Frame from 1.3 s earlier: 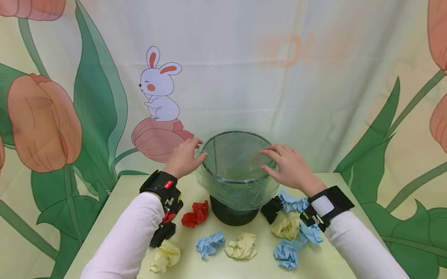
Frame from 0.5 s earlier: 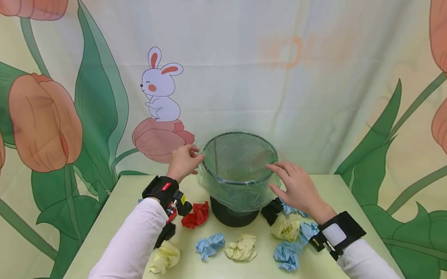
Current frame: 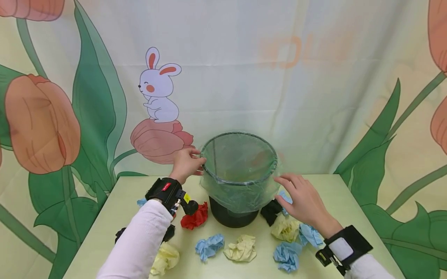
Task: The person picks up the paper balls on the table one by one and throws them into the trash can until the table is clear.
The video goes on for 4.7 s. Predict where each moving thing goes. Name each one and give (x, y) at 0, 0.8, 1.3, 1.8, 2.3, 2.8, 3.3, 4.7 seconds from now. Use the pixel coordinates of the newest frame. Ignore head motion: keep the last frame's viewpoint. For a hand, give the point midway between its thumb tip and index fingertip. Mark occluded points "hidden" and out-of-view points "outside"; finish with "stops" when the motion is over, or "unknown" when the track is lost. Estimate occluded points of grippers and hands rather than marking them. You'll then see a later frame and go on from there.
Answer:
right hand: (264, 182) (262, 198) (256, 206) (246, 214) (236, 222) (229, 231) (228, 238) (230, 239)

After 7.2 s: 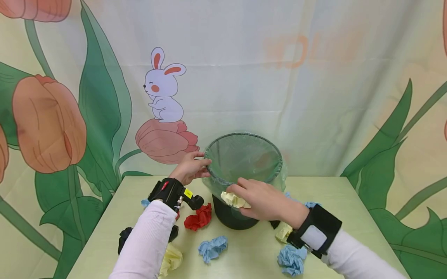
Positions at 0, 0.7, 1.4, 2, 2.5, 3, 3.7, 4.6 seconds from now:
yellow paper ball: (233, 200) (231, 177) (239, 161) (242, 151) (246, 149) (246, 148) hidden hidden
right hand: (227, 195) (224, 174) (230, 159) (233, 149) (237, 149) (237, 148) (237, 149) (252, 162)

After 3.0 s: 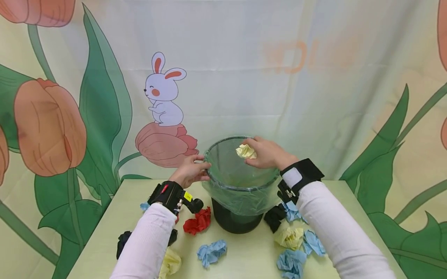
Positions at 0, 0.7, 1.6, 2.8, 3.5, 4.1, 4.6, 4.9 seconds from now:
right hand: (236, 151) (237, 152) (252, 165) (260, 194) (270, 217) (270, 235) (269, 246) (267, 249)

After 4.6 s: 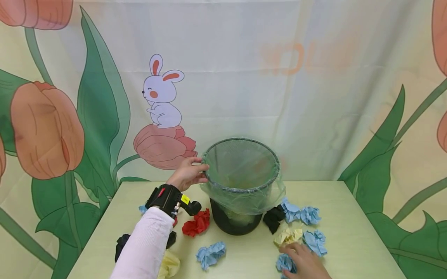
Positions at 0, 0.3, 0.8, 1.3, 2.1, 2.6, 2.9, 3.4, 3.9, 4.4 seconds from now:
blue paper ball: (286, 264) (285, 266) (284, 267) (284, 267) (283, 261) (283, 242) (285, 231) (289, 217) (292, 206) (292, 192)
right hand: (268, 248) (267, 251) (263, 255) (266, 253) (265, 248) (268, 229) (270, 221) (273, 207) (276, 197) (276, 185)

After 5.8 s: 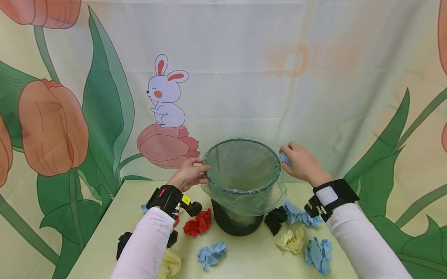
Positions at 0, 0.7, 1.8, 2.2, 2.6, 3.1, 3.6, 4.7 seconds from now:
blue paper ball: (285, 158) (269, 150) (255, 152) (257, 156) hidden hidden hidden hidden
right hand: (270, 156) (254, 149) (242, 151) (242, 151) (246, 152) (254, 154) (266, 156) (275, 175)

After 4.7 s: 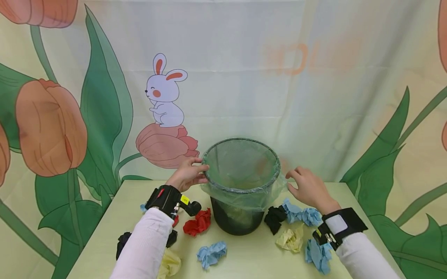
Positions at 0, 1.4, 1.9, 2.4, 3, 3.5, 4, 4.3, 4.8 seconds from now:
blue paper ball: (318, 255) (318, 255) (318, 255) (313, 253) (312, 251) (313, 250) (313, 246) (312, 239) (310, 227)
right hand: (275, 177) (287, 217) (290, 231) (291, 237) (294, 237) (297, 238) (297, 235) (295, 229) (293, 217)

